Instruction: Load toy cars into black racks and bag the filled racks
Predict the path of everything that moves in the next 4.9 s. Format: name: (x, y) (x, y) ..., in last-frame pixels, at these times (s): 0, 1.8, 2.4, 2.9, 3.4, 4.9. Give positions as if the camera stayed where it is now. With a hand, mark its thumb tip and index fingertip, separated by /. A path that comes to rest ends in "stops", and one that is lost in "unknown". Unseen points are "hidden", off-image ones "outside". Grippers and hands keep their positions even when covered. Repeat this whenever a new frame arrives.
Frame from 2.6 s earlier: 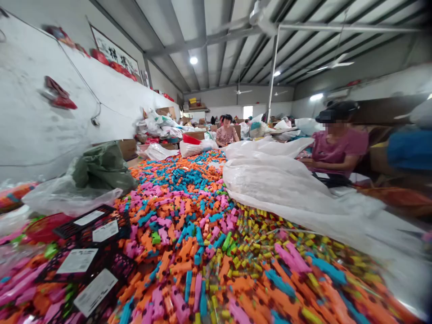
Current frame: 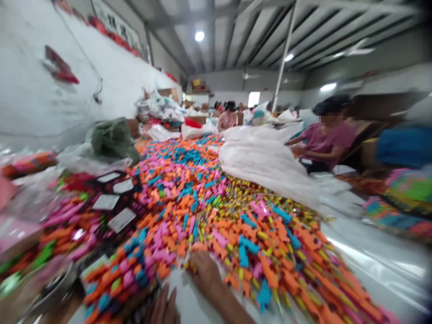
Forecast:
black rack with toy cars: hidden hidden hidden (183, 305) (183, 314) (175, 305)
right hand: (191, 262)/(189, 263) (187, 273)/(176, 264) (205, 233)/(204, 214) (260, 230)/(260, 232) (241, 265)/(242, 260) outside

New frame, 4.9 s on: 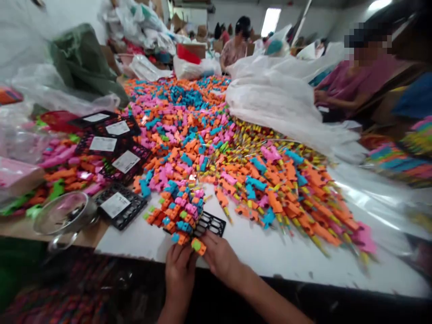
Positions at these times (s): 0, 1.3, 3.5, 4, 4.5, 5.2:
pink toy car: hidden hidden (228, 175) (215, 214) (223, 220) (208, 206)
right hand: (198, 251)/(191, 245) (275, 185)/(272, 188) (238, 191)/(241, 190) (234, 217)/(231, 207) (213, 242)/(215, 238) (210, 233)/(208, 231)

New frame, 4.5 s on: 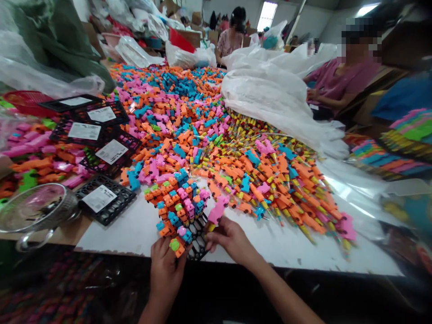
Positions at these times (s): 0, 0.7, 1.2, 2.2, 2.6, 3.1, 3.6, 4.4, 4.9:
black rack with toy cars: (182, 221) (183, 222) (193, 228) (199, 230) (198, 227) (200, 227) (199, 231) (200, 230) (203, 219)
pink toy car: (217, 212) (202, 198) (207, 196) hidden hidden hidden hidden hidden hidden
orange toy car: hidden (214, 190) (223, 195) hidden hidden hidden hidden hidden hidden
orange toy car: hidden hidden hidden (225, 181) (217, 214) hidden hidden hidden hidden
blue toy car: (246, 184) (246, 184) (246, 184) (246, 184) (246, 184) (246, 184) (237, 179) (212, 220) hidden
left hand: (187, 247)/(186, 242) (185, 249)/(185, 241) (189, 221)/(188, 193) (213, 209)/(206, 184) (209, 210)/(208, 187) (213, 209)/(215, 187) (214, 208)/(215, 187) (214, 210)/(214, 186) (216, 196)/(212, 178)
right hand: (207, 233)/(209, 229) (204, 225)/(202, 222) (213, 214)/(214, 211) (224, 194)/(226, 195) (208, 225)/(208, 226) (235, 198)/(237, 199) (239, 192)/(240, 193) (209, 224)/(209, 228) (253, 200)/(259, 199)

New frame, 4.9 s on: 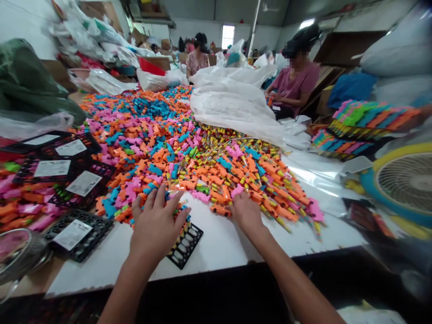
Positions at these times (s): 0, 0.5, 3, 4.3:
black rack with toy cars: (175, 234) (176, 236) (171, 229) (165, 224)
orange toy car: (221, 210) (202, 225) hidden hidden
blue toy car: (237, 209) (237, 209) (202, 228) (205, 221)
left hand: (186, 209)/(182, 192) (188, 217)/(191, 195) (185, 258)/(185, 251) (185, 259)/(182, 252)
right hand: (229, 204)/(235, 202) (198, 242)/(201, 235) (194, 244)/(198, 243) (198, 237)/(197, 232)

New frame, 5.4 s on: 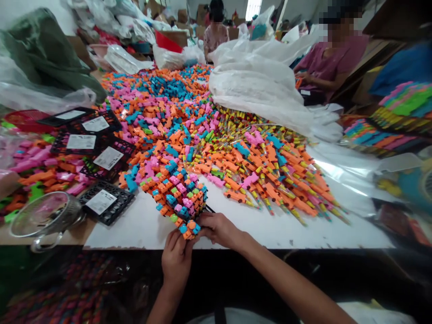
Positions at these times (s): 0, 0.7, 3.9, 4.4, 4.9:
right hand: (198, 233)/(196, 235) (235, 208)/(235, 209) unknown

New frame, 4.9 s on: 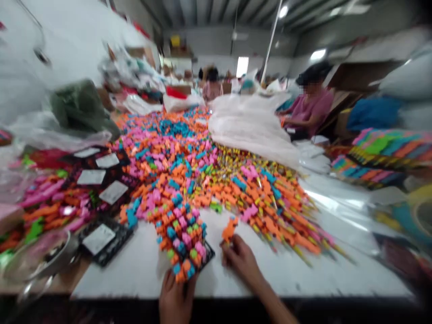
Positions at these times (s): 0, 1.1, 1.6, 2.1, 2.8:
black rack with toy cars: (184, 241) hidden hidden (174, 226) (195, 246)
orange toy car: (229, 229) (207, 250) hidden hidden hidden
right hand: (223, 247)/(224, 250) (215, 253)/(212, 248) (264, 188)/(260, 190) (279, 181)/(276, 183) (218, 252)/(219, 247)

